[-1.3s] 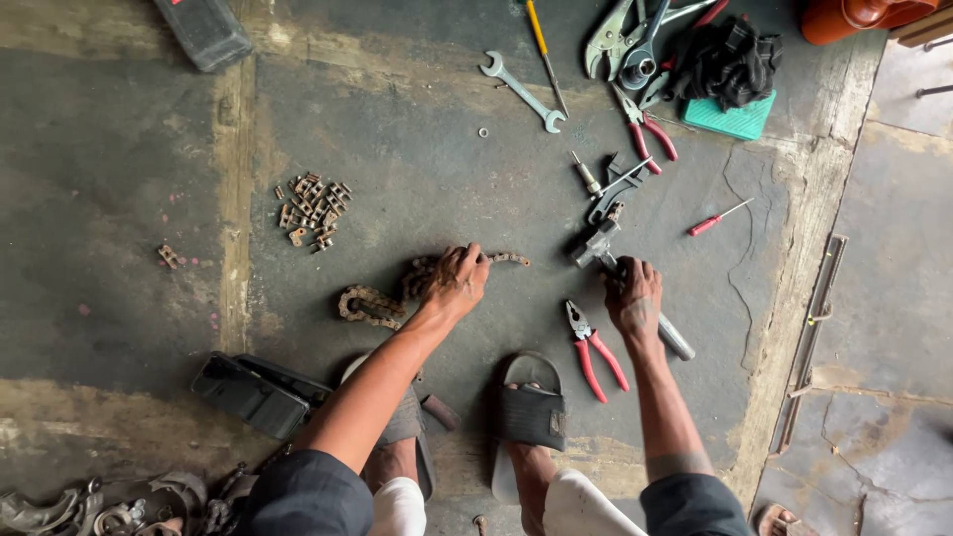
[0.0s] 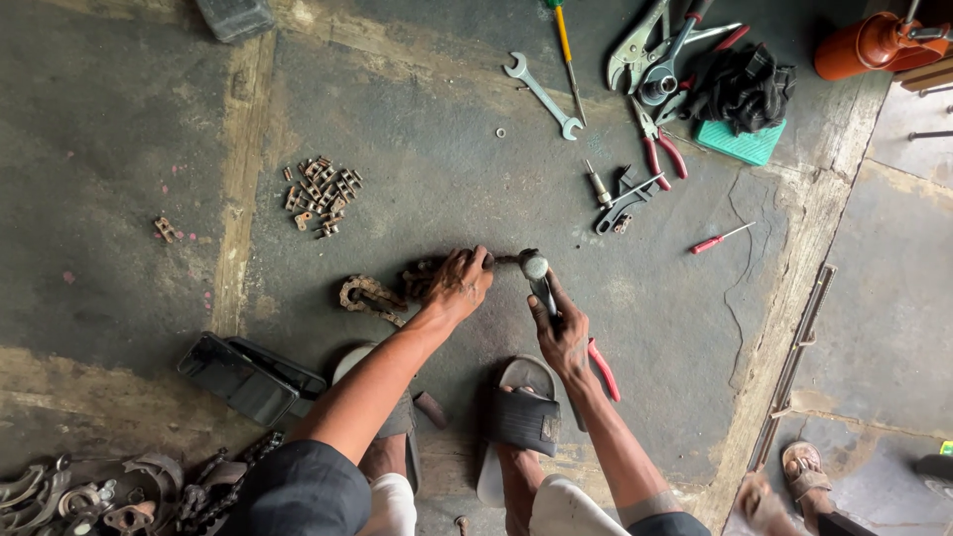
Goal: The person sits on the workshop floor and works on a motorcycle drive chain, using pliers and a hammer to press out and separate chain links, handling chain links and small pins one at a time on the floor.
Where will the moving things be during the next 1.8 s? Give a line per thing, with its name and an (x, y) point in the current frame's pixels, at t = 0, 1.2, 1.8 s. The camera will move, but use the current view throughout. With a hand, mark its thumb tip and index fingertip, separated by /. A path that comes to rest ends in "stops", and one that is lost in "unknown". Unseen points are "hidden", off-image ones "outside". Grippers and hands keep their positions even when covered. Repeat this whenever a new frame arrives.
metal hammer: (549, 307) (549, 305) (552, 336)
left hand: (483, 271)/(478, 273) (484, 275)/(480, 275) (492, 270)/(493, 253)
right hand: (530, 300)/(549, 269) (531, 299)/(551, 268) (533, 321)/(547, 290)

